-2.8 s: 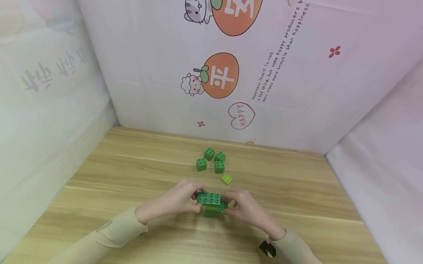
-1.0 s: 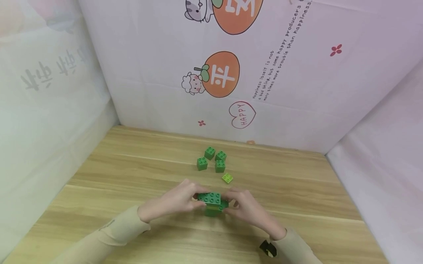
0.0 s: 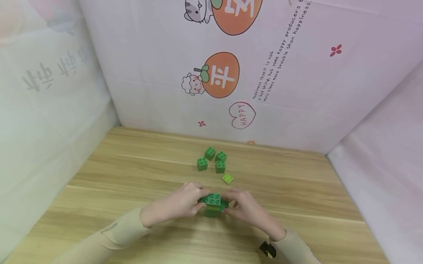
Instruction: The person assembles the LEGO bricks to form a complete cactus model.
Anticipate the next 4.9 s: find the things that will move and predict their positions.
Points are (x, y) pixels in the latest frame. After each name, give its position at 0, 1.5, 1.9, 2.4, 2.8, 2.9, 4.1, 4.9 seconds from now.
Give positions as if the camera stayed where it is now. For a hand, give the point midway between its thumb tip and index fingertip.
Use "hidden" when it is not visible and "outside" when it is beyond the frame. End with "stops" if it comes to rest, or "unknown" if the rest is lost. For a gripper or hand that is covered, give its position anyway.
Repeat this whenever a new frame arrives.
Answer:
green 2x2 brick: (202, 164) (202, 164) (202, 164) (202, 164) (202, 163) (203, 164) (197, 169) (196, 175)
left hand: (213, 200) (202, 173) (203, 162) (204, 161) (207, 163) (207, 163) (202, 170) (201, 176)

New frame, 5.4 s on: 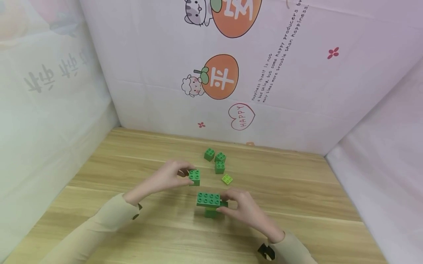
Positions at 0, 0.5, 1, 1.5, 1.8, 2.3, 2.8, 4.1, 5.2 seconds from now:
green 2x2 brick: (194, 177) (196, 183) (197, 190) (198, 192) stops
left hand: (199, 178) (201, 184) (202, 190) (202, 193) stops

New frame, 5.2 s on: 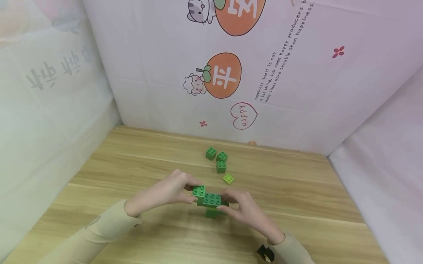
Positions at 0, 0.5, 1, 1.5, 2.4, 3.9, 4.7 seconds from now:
left hand: (204, 194) (205, 195) (208, 199) (209, 203) (212, 204) (209, 197) (209, 198)
right hand: (220, 203) (221, 203) (221, 203) (221, 203) (223, 200) (235, 179) (232, 180)

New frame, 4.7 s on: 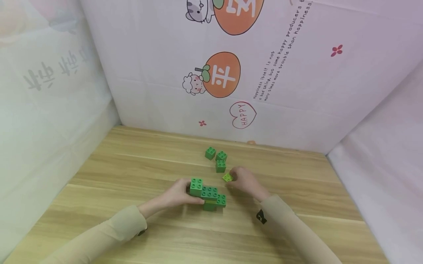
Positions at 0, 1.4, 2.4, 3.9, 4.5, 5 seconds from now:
lime green 2x2 plate: (228, 177) (230, 183) (229, 194) (227, 199) stops
right hand: (232, 180) (236, 185) (234, 195) (232, 200) stops

